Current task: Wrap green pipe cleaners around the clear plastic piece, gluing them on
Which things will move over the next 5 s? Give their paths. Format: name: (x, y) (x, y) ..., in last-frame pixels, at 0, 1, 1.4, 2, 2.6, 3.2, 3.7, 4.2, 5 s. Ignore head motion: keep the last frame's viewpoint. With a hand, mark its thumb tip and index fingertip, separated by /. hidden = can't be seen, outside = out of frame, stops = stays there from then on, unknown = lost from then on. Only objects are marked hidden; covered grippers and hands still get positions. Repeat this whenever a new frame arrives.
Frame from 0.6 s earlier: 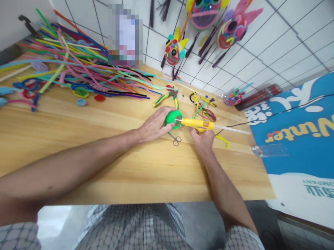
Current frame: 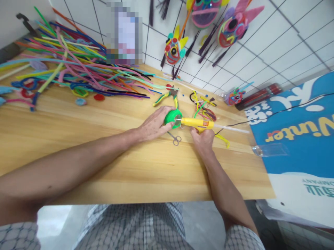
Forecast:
yellow hot glue gun: (199, 124) (199, 124) (199, 124) (200, 124) (198, 124) (230, 112) (237, 122) (235, 125) (235, 125)
green pipe cleaner: (198, 110) (198, 110) (198, 110) (198, 110) (198, 110) (198, 110) (198, 110) (198, 116) (200, 89)
right hand: (193, 128)/(194, 131) (194, 129)/(196, 133) (194, 129)/(196, 133) (195, 129)/(195, 132) (194, 129)/(195, 132) (218, 116)/(217, 116) (231, 125)/(233, 125) (190, 132)/(193, 134) (180, 115)/(186, 117)

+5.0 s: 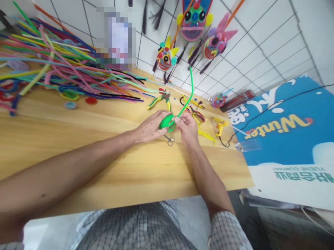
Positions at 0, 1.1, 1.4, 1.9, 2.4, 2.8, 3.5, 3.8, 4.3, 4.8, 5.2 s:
green pipe cleaner: (192, 95) (203, 98) (200, 99) (196, 106) (191, 114) (190, 112) (190, 109) (192, 108) stops
left hand: (166, 129)/(173, 116) (169, 127)/(173, 116) (169, 126)/(173, 117) (169, 127)/(174, 119) (169, 126)/(173, 119) (168, 124)/(174, 118) (171, 125)/(175, 119) (168, 123)/(175, 118) (169, 127)/(175, 118) stops
right hand: (174, 117)/(179, 119) (173, 117)/(178, 120) (173, 118)/(177, 120) (174, 119)/(179, 119) (173, 121)/(176, 118) (172, 121)/(176, 117) (171, 122)/(175, 117) stops

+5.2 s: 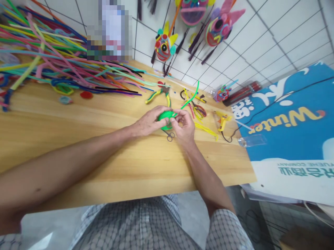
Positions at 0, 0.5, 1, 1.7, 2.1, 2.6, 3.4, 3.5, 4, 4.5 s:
green pipe cleaner: (192, 99) (191, 98) (192, 98) (191, 108) (191, 110) (191, 110) (193, 117) stops
left hand: (170, 121)/(174, 112) (170, 120)/(175, 112) (170, 121)/(174, 112) (169, 120)/(171, 111) (169, 120)/(172, 112) (169, 120)/(172, 112) (166, 117)/(168, 109) stops
right hand: (170, 118)/(173, 111) (171, 118)/(172, 111) (172, 117)/(172, 110) (174, 116)/(174, 119) (174, 116)/(174, 119) (175, 117)/(174, 119) (170, 120)/(168, 114) (170, 120)/(168, 114) (167, 122)/(168, 113) (164, 123)/(168, 113)

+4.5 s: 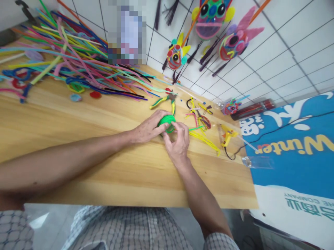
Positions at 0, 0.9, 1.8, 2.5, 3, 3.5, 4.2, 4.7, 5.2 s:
green pipe cleaner: (193, 129) (194, 129) (195, 128) (194, 127) (195, 126) (192, 123) (195, 122) (194, 123) (195, 125)
left hand: (170, 125)/(173, 118) (165, 122)/(174, 116) (167, 124)/(173, 116) (168, 125)/(176, 116) (167, 126)/(176, 117) (166, 124)/(171, 116) (171, 129)/(173, 117) (169, 132)/(174, 120) (168, 132)/(175, 120)
right hand: (165, 131)/(170, 122) (166, 130)/(168, 122) (171, 126)/(169, 123) (172, 126)/(171, 125) (172, 126)/(171, 125) (171, 126)/(170, 121) (176, 126)/(176, 120) (176, 123)/(177, 123) (175, 124)/(175, 126)

